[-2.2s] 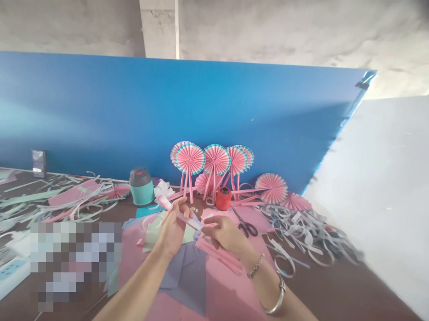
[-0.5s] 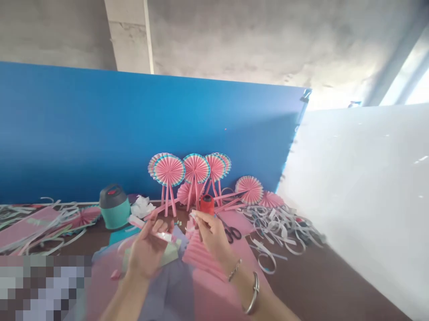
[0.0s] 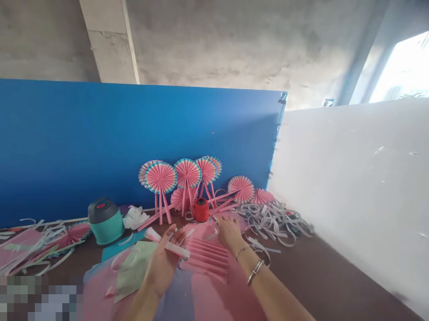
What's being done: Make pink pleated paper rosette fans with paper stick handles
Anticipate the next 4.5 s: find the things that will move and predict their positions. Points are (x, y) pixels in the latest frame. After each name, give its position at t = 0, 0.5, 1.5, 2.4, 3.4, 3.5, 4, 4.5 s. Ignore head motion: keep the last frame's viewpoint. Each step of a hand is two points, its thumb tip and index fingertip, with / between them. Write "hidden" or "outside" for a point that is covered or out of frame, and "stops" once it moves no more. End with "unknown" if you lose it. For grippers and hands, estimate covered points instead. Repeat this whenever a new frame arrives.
pink pleated paper with striped ends: (168, 244) (184, 250) (196, 239) (200, 250) (200, 251) (200, 251) (201, 247) (201, 247)
white tape backing strip: (212, 233) (225, 227) stops
left hand: (172, 235)/(174, 227) (190, 241)/(195, 234) (183, 237)/(184, 242) (200, 249)/(202, 252) (201, 255)/(202, 257) (201, 254)/(202, 259) (199, 250)/(201, 256) (201, 251)/(202, 255)
right hand: (218, 226)/(213, 221) (192, 261)/(196, 264) (218, 238)/(215, 231) (200, 248)/(206, 259) (205, 252)/(210, 249) (205, 252)/(211, 250) (206, 248)/(205, 256) (206, 246)/(207, 256)

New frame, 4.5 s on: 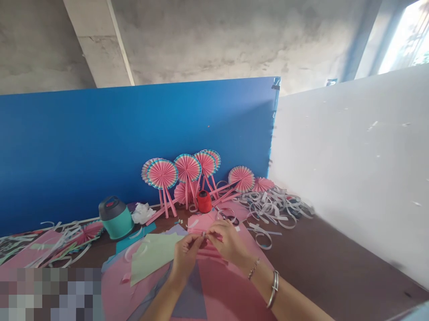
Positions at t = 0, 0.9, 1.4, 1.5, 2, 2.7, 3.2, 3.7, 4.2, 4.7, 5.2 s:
pink pleated paper with striped ends: (204, 234) (205, 234) (205, 233) (205, 233) (179, 209) (191, 211) (201, 216) (206, 220) (207, 220) (205, 221) (203, 224)
pink pleated paper with striped ends: (208, 251) (208, 251) (208, 251) (208, 251) (208, 251) (202, 246) (200, 238) stops
white tape backing strip: hidden (205, 233) (205, 233) (207, 232) (256, 201) hidden hidden hidden hidden hidden hidden
left hand: (204, 236)/(206, 241) (204, 237)/(206, 242) (205, 237)/(208, 241) (204, 235)/(206, 238) (164, 222)/(164, 224) (173, 224)/(174, 223) (184, 230)/(185, 228) (189, 232)/(191, 230) (192, 234)/(194, 232) (194, 235)/(197, 235) (194, 233)/(196, 231)
right hand: (209, 232)/(210, 241) (208, 233)/(211, 242) (211, 234)/(209, 240) (214, 230)/(212, 235) (254, 200)/(252, 201) (209, 239)/(203, 242) (210, 239)/(205, 240) (209, 239)/(202, 242) (204, 238)/(203, 244) (206, 237)/(203, 241) (205, 236)/(203, 238)

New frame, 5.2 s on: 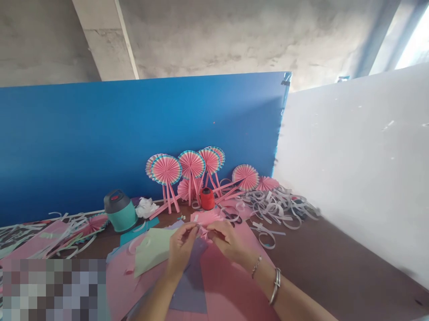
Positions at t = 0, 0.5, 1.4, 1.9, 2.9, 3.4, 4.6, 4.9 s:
pink pleated paper with striped ends: (206, 220) (202, 229) (203, 228) (203, 228) (203, 228) (204, 227) (199, 223) (197, 221)
pink pleated paper with striped ends: (204, 232) (198, 229) (198, 224) (198, 224) (198, 223) (200, 224) (196, 221) (195, 219)
left hand: (197, 229)/(199, 228) (196, 226)/(200, 230) (198, 228)/(202, 231) (198, 227)/(202, 231) (199, 227)/(203, 231) (212, 238)/(205, 229) (185, 221)/(184, 225) (181, 220)/(180, 223)
right hand: (208, 232)/(206, 234) (207, 234)/(206, 240) (207, 230)/(206, 237) (208, 232)/(206, 236) (207, 231)/(206, 236) (208, 230)/(207, 236) (213, 228)/(216, 234) (216, 226)/(217, 231)

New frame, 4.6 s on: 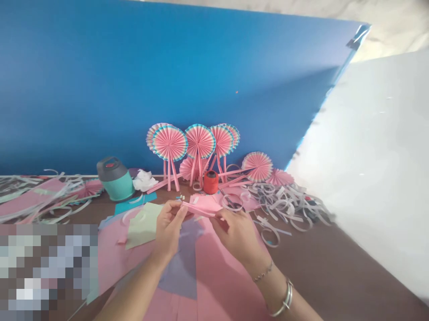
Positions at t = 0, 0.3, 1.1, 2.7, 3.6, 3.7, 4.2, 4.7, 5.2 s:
pink pleated paper with striped ends: (200, 209) (198, 207) (200, 209) (200, 218) (194, 214) stops
left hand: (185, 206)/(184, 208) (181, 204)/(179, 206) (180, 204)/(177, 207) (182, 208)/(180, 209) (195, 222)/(203, 217) (197, 220)/(203, 217) (196, 213)/(199, 210) (200, 217)/(200, 210) (201, 220)/(201, 211)
right hand: (215, 217)/(217, 224) (218, 215)/(219, 220) (219, 213)/(220, 209) (214, 231)/(208, 219) (210, 232)/(207, 236) (207, 232)/(205, 236) (203, 231)/(201, 227) (206, 228)/(205, 230) (207, 231)/(204, 215)

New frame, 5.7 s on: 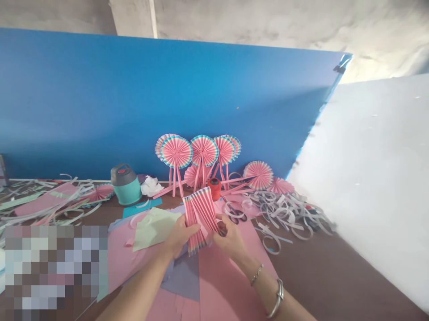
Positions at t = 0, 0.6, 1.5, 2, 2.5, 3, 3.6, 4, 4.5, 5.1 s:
pink pleated paper with striped ends: (200, 219) (199, 219) (198, 221) (199, 224) (198, 221) (189, 217) (189, 228) (198, 229) (199, 226) (196, 222)
pink pleated paper with striped ends: (200, 220) (199, 220) (198, 221) (199, 224) (198, 221) (189, 217) (189, 228) (198, 229) (199, 226) (196, 222)
left hand: (204, 225)/(203, 217) (205, 223)/(204, 216) (205, 219)/(207, 212) (205, 223)/(208, 216) (203, 225)/(204, 223) (191, 221)/(190, 220) (187, 225)/(189, 231) (199, 229)/(202, 227) (198, 226)/(195, 227) (196, 222)/(193, 225)
right hand: (214, 235)/(211, 219) (209, 236)/(205, 224) (209, 237)/(203, 222) (207, 245)/(203, 235) (213, 239)/(207, 231) (213, 238)/(209, 229) (220, 230)/(215, 222) (207, 249)/(199, 226) (222, 224)/(215, 213) (223, 213)/(220, 215)

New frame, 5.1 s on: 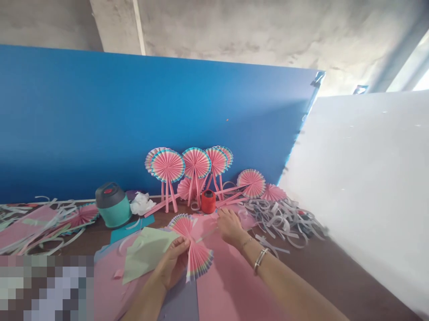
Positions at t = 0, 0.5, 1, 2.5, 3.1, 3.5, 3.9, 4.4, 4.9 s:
pink pleated paper with striped ends: (192, 242) (189, 240) (181, 235) (189, 251) (189, 238) (173, 226) (197, 254) (199, 261) (200, 263)
pink pleated paper with striped ends: (192, 242) (189, 240) (181, 235) (189, 251) (189, 238) (173, 226) (197, 254) (199, 261) (200, 263)
thin thread: hidden (208, 213) (206, 213) (209, 238) (243, 192) (224, 201) (202, 217) (199, 218) (200, 221)
left hand: (191, 242)/(188, 245) (190, 239)/(193, 239) (182, 233)/(190, 231) (187, 249)/(198, 235) (187, 235)/(187, 238) (175, 227)/(174, 226) (196, 255)/(207, 240) (197, 261)/(208, 244) (197, 263)/(206, 251)
right hand: (219, 226)/(217, 229) (212, 208)/(209, 216) (210, 211)/(211, 213) (213, 241)/(213, 246) (252, 188)/(249, 188) (232, 188)/(231, 188) (211, 198)/(208, 201) (209, 200)/(206, 202) (208, 202)/(206, 202)

